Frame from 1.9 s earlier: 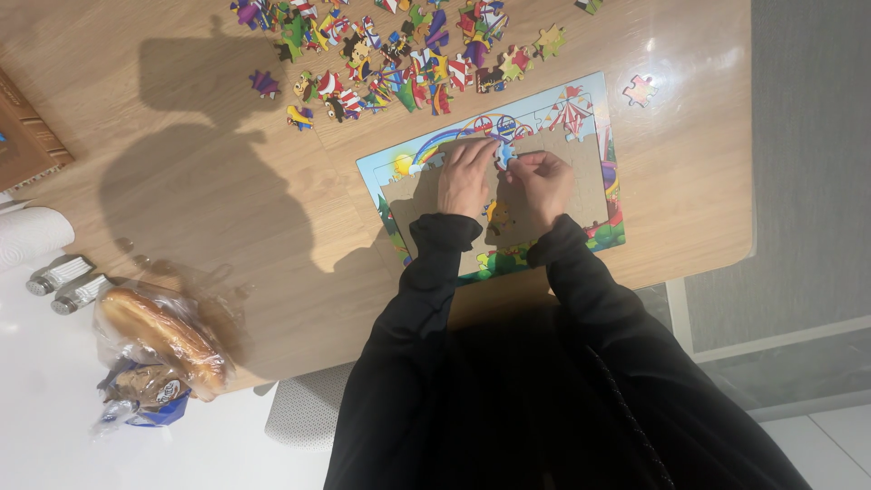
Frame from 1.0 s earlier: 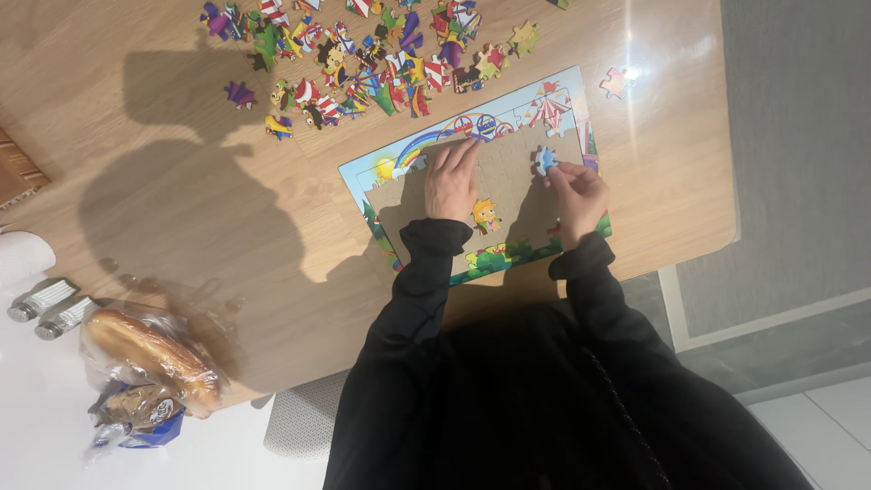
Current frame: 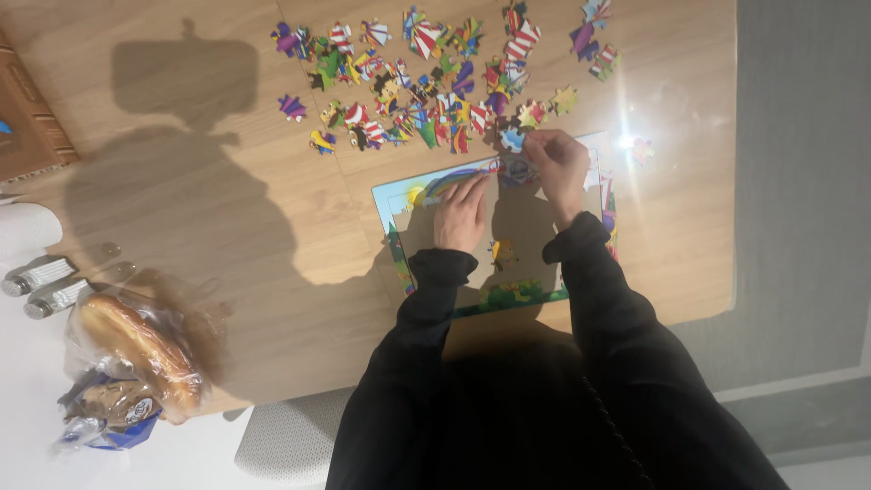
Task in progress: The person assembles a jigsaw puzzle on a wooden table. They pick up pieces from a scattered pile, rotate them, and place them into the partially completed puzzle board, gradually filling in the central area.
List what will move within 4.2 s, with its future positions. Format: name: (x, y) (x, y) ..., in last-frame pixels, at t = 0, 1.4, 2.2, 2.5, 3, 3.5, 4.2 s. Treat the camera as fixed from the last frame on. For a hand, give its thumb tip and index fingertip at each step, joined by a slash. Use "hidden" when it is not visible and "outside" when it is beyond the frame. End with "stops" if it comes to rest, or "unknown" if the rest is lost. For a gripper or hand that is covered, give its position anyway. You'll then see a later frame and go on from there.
light blue puzzle piece: (512, 139) (503, 123) stops
red and white striped puzzle piece: (523, 41) (513, 42) (565, 192) (560, 186) (556, 200) (554, 197) (559, 191)
left hand: (482, 196)/(487, 179) (500, 166)/(504, 152) (515, 205)/(525, 189) (533, 197)/(547, 178) (549, 198)/(548, 190) (546, 201)/(539, 190) (531, 195)/(533, 185)
right hand: (524, 143)/(526, 136) (498, 69)/(523, 37) (576, 197)/(581, 195) (561, 191)/(567, 194) (548, 204)/(556, 195) (558, 208)/(566, 199) (569, 195)/(574, 195)

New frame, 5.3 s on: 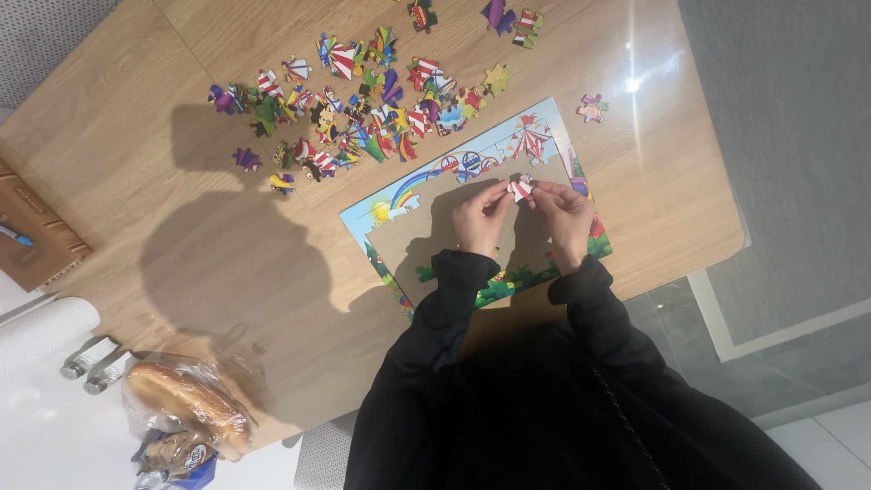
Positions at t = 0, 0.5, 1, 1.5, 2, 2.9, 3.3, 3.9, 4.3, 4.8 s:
red and white striped puzzle piece: (521, 189) (519, 178) (517, 165) (516, 165) (517, 177) (490, 179) (455, 175) (407, 148) (384, 155) (366, 170)
left hand: (510, 196)/(507, 183) (507, 180)/(505, 169) (505, 170)/(503, 159) (505, 175)/(502, 164) (509, 174)/(506, 161) (491, 176)/(484, 167) (453, 175)/(447, 168) (310, 179)/(283, 163) (322, 178)/(306, 177) (322, 167)/(306, 164)
right hand: (534, 192)/(537, 185) (527, 178)/(533, 175) (528, 165)/(539, 177) (528, 167)/(540, 179) (518, 176)/(533, 187) (491, 177)/(493, 171) (458, 177)/(459, 173) (411, 142)/(411, 137) (390, 150)/(389, 143) (372, 175)/(370, 164)

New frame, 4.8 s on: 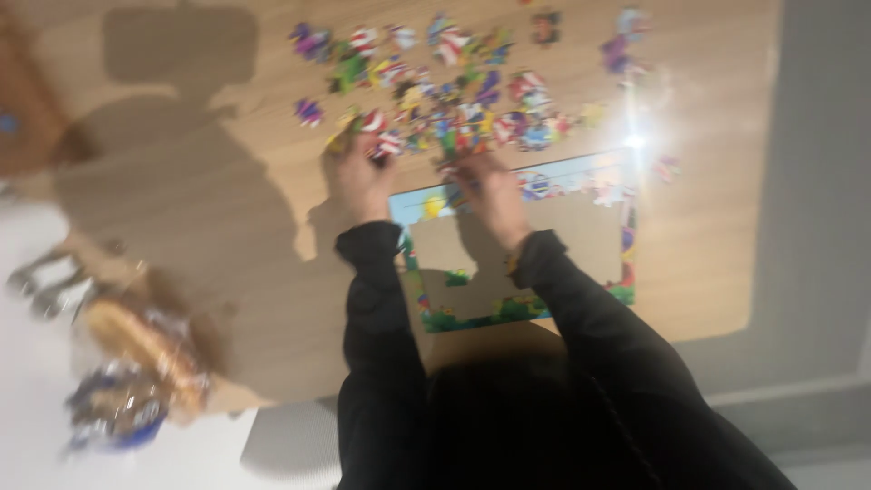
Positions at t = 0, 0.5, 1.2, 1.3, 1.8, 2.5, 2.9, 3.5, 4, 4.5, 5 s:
red and white striped puzzle piece: (388, 143) (415, 136) (577, 232) (590, 228) (590, 209) (596, 202) (596, 204) (587, 205) stops
left hand: (389, 150)/(375, 142) (412, 150)/(409, 143) (565, 233)/(566, 222) (578, 233)/(577, 215) (575, 226)/(575, 209) (572, 212)/(589, 194) (573, 212)/(587, 199) (585, 217)/(589, 202) (557, 261)/(570, 236) (556, 258)/(572, 229) (545, 241)/(557, 213)
right hand: (452, 177)/(455, 166) (455, 170)/(458, 147) (575, 239)/(583, 233) (591, 236)/(596, 233) (590, 218)/(590, 217) (589, 211)/(588, 213) (626, 234)/(629, 213) (604, 235)/(605, 203) (587, 259)/(584, 239) (579, 257)/(582, 231) (571, 238)/(567, 212)

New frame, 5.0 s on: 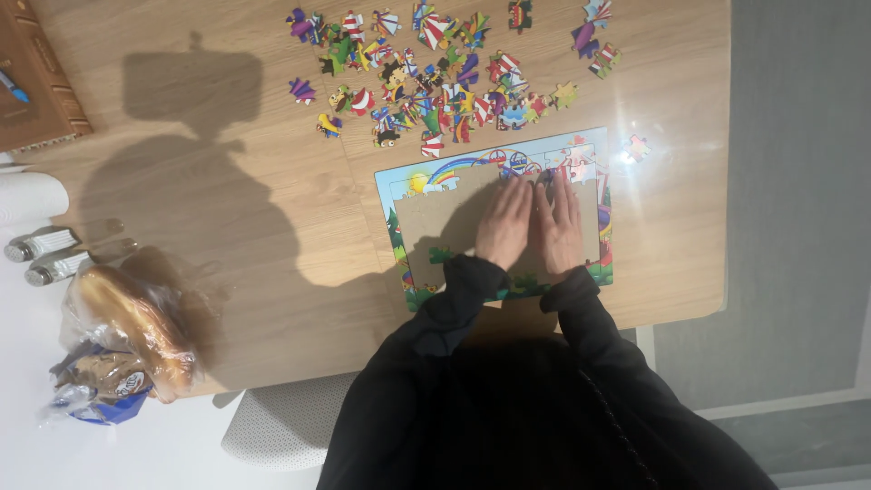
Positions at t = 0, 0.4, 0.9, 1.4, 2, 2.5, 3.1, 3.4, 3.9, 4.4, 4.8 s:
purple puzzle piece with striped tab: (468, 69) (468, 69) (461, 63) (474, 95) (510, 211) (477, 187) (484, 205) (517, 215) (580, 198) (585, 191) (586, 192)
left hand: (520, 217)/(529, 187) (494, 110)/(488, 98) (468, 79)/(448, 62) (482, 100)/(480, 110) (510, 220)/(504, 210) (477, 200)/(468, 192) (481, 215)/(475, 208) (508, 218)/(507, 208) (547, 207)/(557, 195) (561, 188)/(579, 180) (560, 196)/(577, 183)
right hand: (543, 211)/(538, 185) (536, 204)/(530, 190) (532, 179)/(526, 169) (526, 202)/(523, 191) (510, 223)/(512, 218) (487, 196)/(483, 199) (493, 216)/(488, 215) (519, 224)/(517, 225) (580, 210)/(574, 210) (577, 201)/(571, 206) (576, 196)/(570, 205)

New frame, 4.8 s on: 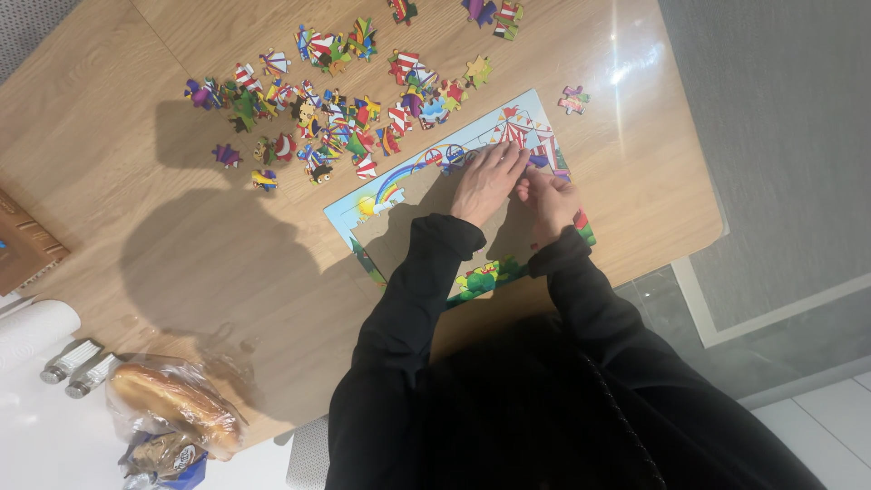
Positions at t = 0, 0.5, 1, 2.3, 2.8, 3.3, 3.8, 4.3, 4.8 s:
purple and magenta puzzle piece: (479, 10) (479, 10) (479, 10) (479, 10) outside (472, 98) (479, 217) (502, 230) (492, 199)
left hand: (514, 170)/(526, 152) (513, 171)/(526, 154) (500, 176)/(512, 156) (454, 182)/(453, 161) (453, 165)/(452, 146) (454, 169)/(450, 149) (476, 218)/(470, 209) (501, 232)/(494, 221) (485, 203)/(482, 192)
right hand: (528, 167)/(525, 178) (541, 189)/(535, 171) (548, 197)/(542, 176) (484, 44)/(484, 41) (462, 19)/(477, 1) (480, 105)/(479, 96) (482, 230)/(486, 213) (505, 232)/(508, 228) (502, 207)/(501, 195)

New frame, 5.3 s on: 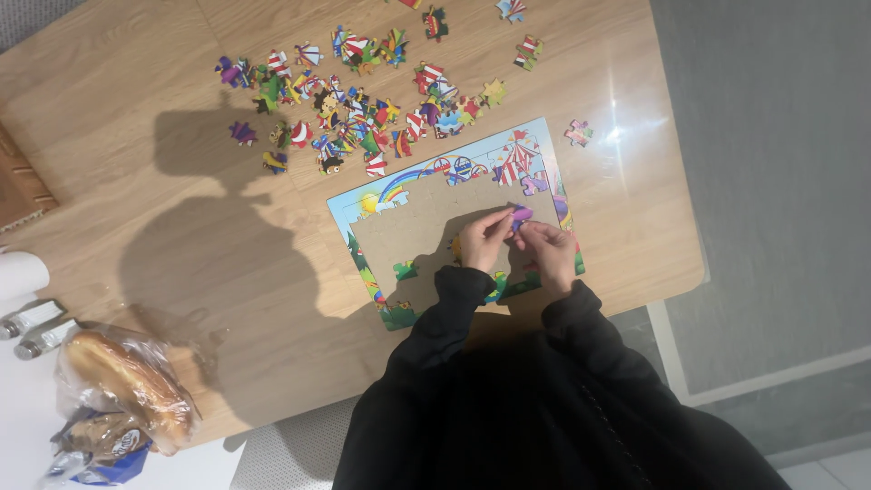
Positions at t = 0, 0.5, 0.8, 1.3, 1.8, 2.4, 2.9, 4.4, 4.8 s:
purple and magenta puzzle piece: (520, 218) (547, 203) stops
left hand: (512, 218)/(511, 209) (517, 202)/(542, 182) (515, 204)/(538, 185) (517, 204)/(538, 187) (515, 202)/(535, 189) (522, 209)/(537, 191) (501, 215)/(525, 189) (497, 261)/(492, 232) (489, 258)/(479, 230)
right hand: (522, 226)/(523, 226) (542, 211)/(540, 213) (537, 205)/(533, 210) (537, 202)/(534, 208) (536, 200)/(531, 208) (537, 229)/(539, 203) (529, 258)/(524, 238) (535, 240)/(532, 206) (512, 238)/(510, 207)

